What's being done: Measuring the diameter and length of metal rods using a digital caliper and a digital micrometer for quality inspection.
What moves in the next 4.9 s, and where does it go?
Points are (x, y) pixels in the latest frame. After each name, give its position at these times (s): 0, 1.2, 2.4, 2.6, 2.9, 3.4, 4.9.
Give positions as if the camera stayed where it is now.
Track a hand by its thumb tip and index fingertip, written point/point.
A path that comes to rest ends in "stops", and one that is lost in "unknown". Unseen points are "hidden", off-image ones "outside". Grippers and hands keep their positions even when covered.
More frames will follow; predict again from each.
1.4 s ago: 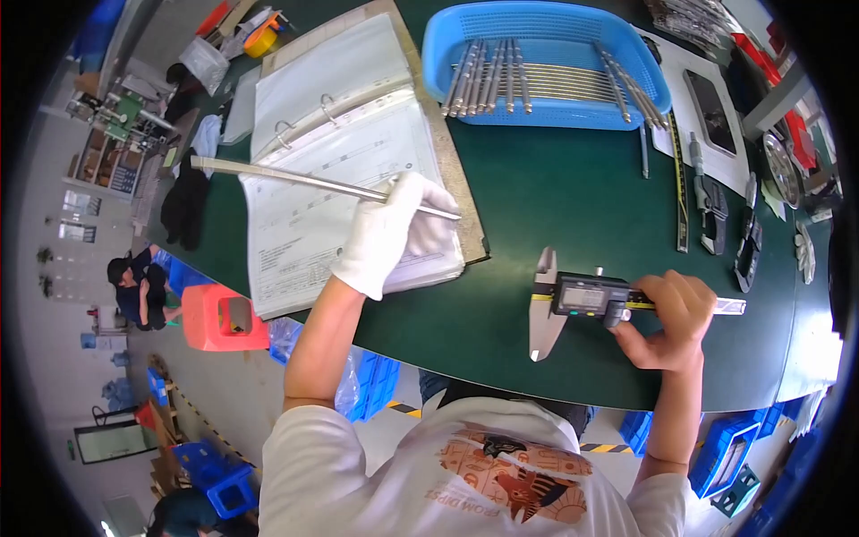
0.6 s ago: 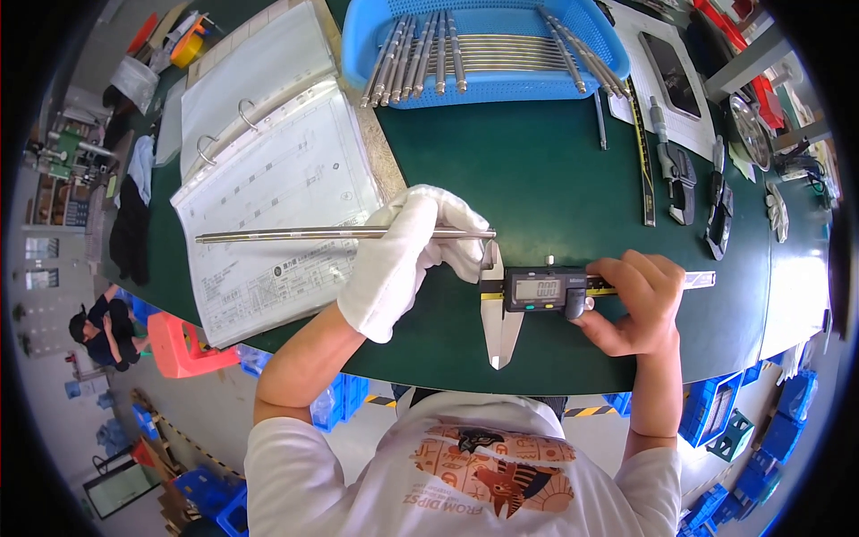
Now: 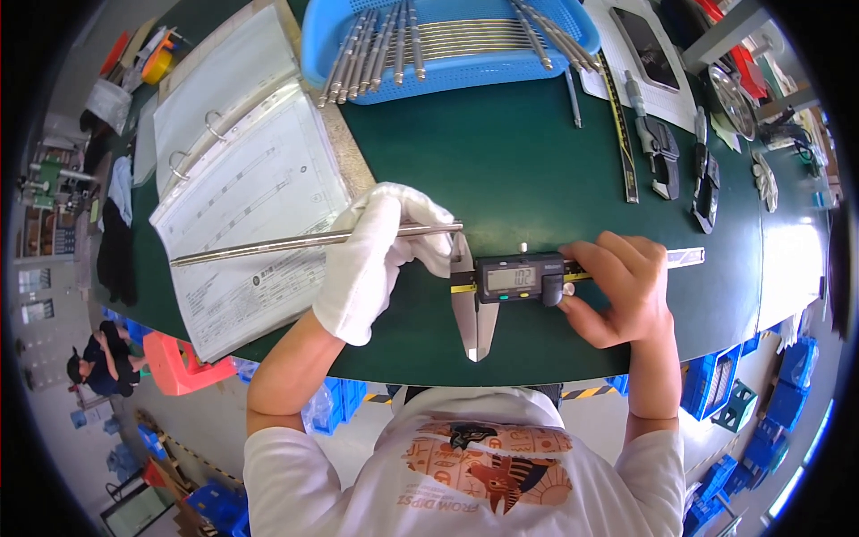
digital caliper: (540, 277) (523, 325) (461, 334) (451, 360) (442, 399) (493, 355) (535, 241)
steel rod: (318, 239) (401, 244) (458, 125) (463, 117) (416, 155) (229, 171) hidden
left hand: (380, 187)/(431, 220) (512, 239)/(525, 252) (520, 182)/(508, 231) (536, 188)/(485, 228) (445, 147)/(439, 244) (256, 162)/(302, 161) (475, 4)/(456, 24)
right hand: (566, 293)/(579, 255) (526, 338)/(550, 294) (462, 310)/(485, 310) (460, 317)/(480, 328) (453, 348)/(467, 360) (508, 309)/(528, 315) (478, 272)/(497, 261)

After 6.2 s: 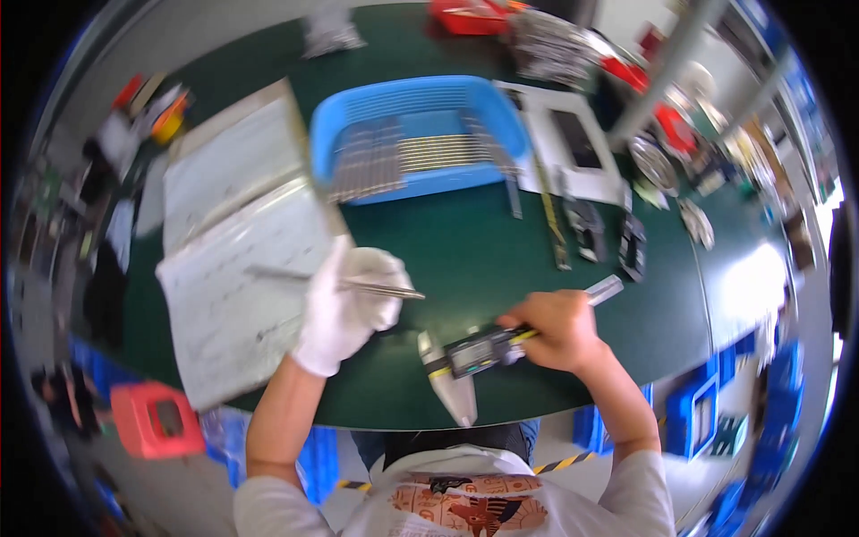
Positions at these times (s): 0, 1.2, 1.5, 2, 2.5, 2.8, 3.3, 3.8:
steel rod: (342, 282) (340, 325) stops
left hand: (338, 233)/(392, 263) (399, 287)/(423, 311) (404, 291)/(425, 312) (407, 292)/(424, 312) (407, 293)/(426, 314) (402, 290)/(421, 310) (407, 293)/(425, 314) (412, 294)/(428, 314)
right hand: (520, 329)/(519, 324) (517, 360)/(533, 326) (517, 359)/(532, 321) (521, 358)/(529, 319) (527, 358)/(528, 320) (526, 356)/(526, 322) (516, 365)/(534, 330) (514, 365)/(528, 329)

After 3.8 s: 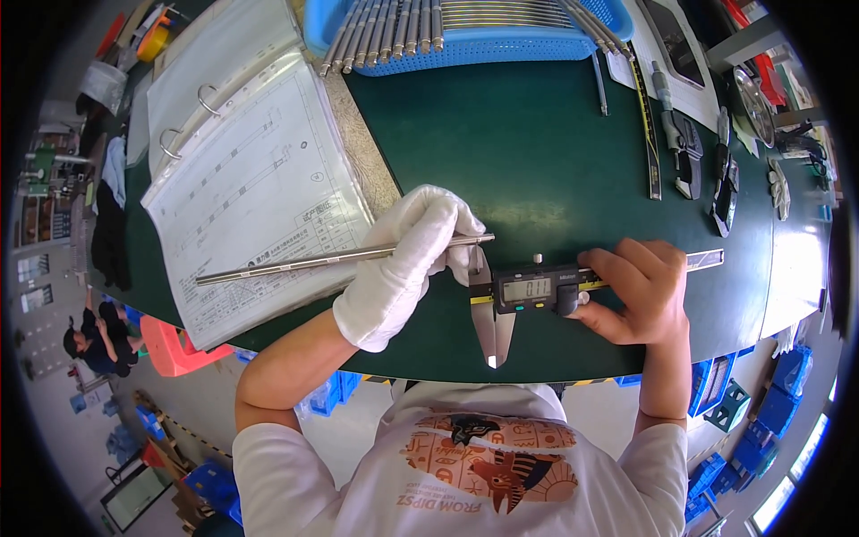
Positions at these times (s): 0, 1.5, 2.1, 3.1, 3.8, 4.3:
digital caliper: (554, 285) (617, 300) (687, 265) (575, 284) (565, 284) (559, 285)
steel rod: (348, 255) (475, 272) (578, 262) (336, 244) (336, 253) (339, 255)
left hand: (445, 201)/(468, 228) (524, 303)/(559, 270) (495, 292)/(539, 301) (408, 166)/(480, 212) (412, 172)/(473, 231) (407, 177)/(463, 239)
right hand: (572, 304)/(597, 260) (626, 248)/(641, 235) (714, 230)/(726, 209) (592, 306)/(612, 265) (584, 306)/(606, 265) (587, 306)/(602, 268)

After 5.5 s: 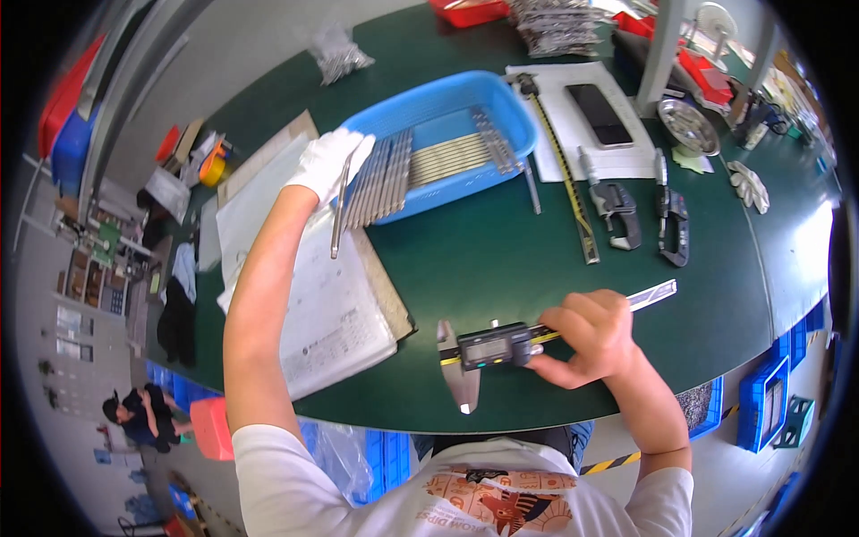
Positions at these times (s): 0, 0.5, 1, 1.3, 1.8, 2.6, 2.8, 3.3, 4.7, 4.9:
steel rod: (341, 199) (358, 190) stops
steel rod: hidden hidden (474, 148) (370, 87) (352, 282) (317, 286) (319, 294) (348, 309) (352, 325) (355, 323)
left hand: (370, 141)/(362, 146) (380, 126)/(387, 120) (474, 134)/(467, 133) (400, 77)/(409, 103) (395, 280)/(397, 304) (381, 288)/(387, 311) (395, 294)/(393, 312) (382, 273)/(425, 295) (381, 288)/(427, 311) (381, 287)/(427, 308)

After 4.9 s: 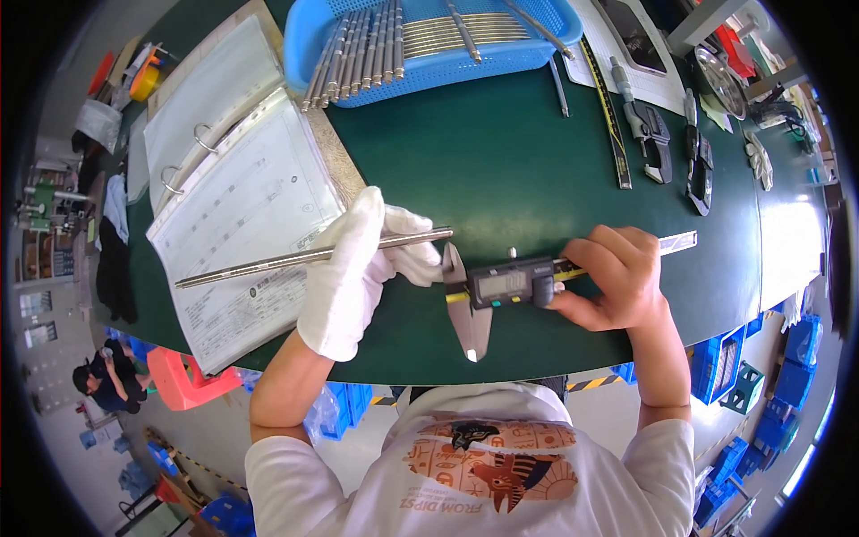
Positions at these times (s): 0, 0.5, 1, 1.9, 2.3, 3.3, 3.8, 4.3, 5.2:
digital caliper: (533, 278) (528, 349) (594, 262) (570, 294) (522, 294) (506, 297) (525, 283) (543, 299) (551, 293)
steel rod: (317, 254) (382, 293) (457, 222) (465, 235) (509, 247) (510, 248) (518, 246) (528, 239) (537, 242)
left hand: (354, 197)/(420, 227) (504, 265)/(516, 289) (278, 175)/(446, 220) (364, 180)/(437, 250) (394, 190)/(480, 255) (403, 192)/(483, 255) (420, 189)/(501, 244) (463, 187)/(529, 233) (505, 220)/(546, 236)
right hand: (553, 289)/(573, 253) (542, 286)/(550, 274) (605, 211)/(608, 201) (578, 282)/(588, 249) (537, 320)/(558, 274) (533, 311)/(547, 272) (535, 307)/(555, 268) (542, 320)/(559, 264) (553, 312)/(575, 262)

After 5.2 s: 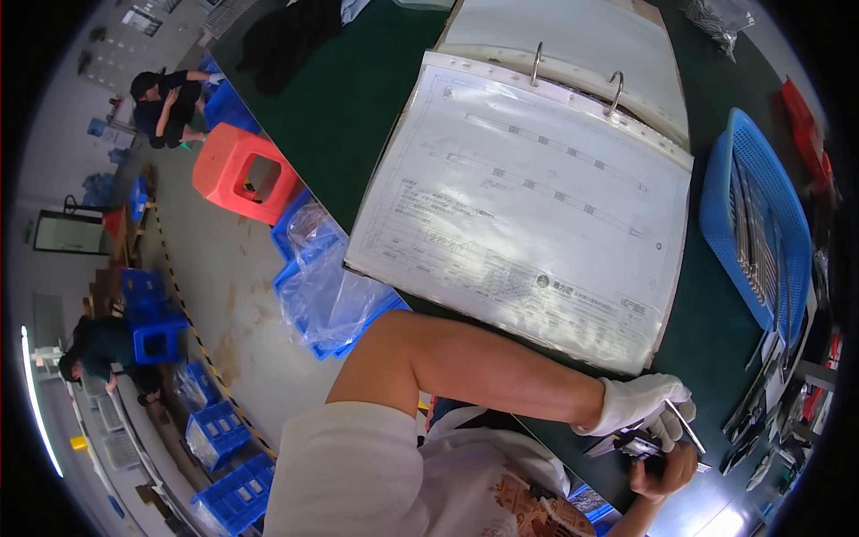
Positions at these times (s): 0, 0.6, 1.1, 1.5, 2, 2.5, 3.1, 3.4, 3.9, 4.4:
digital caliper: (642, 447) (642, 443) (657, 470) (664, 485) (708, 450) (707, 414) (700, 412) (699, 412) (701, 413) (709, 427)
steel rod: (682, 422) (687, 419) (689, 417) (694, 419) (666, 405) (656, 423) (652, 421) (652, 424) (653, 426) (666, 426)
left hand: (685, 395)/(685, 421) (677, 420)/(686, 419) (698, 392)/(707, 421) (686, 437)/(704, 433) (683, 400)/(671, 421) (669, 424)/(655, 445) (670, 421)/(652, 445) (670, 427)/(654, 449) (670, 427)/(654, 451) (684, 413)/(665, 437)
right hand: (636, 461)/(668, 441) (635, 458)/(664, 442) (637, 483)/(682, 457) (644, 494)/(692, 470) (690, 457)/(716, 455) (697, 428)/(726, 417) (689, 426)/(720, 414) (689, 427)/(719, 419) (691, 427)/(717, 428) (689, 444)/(713, 428)

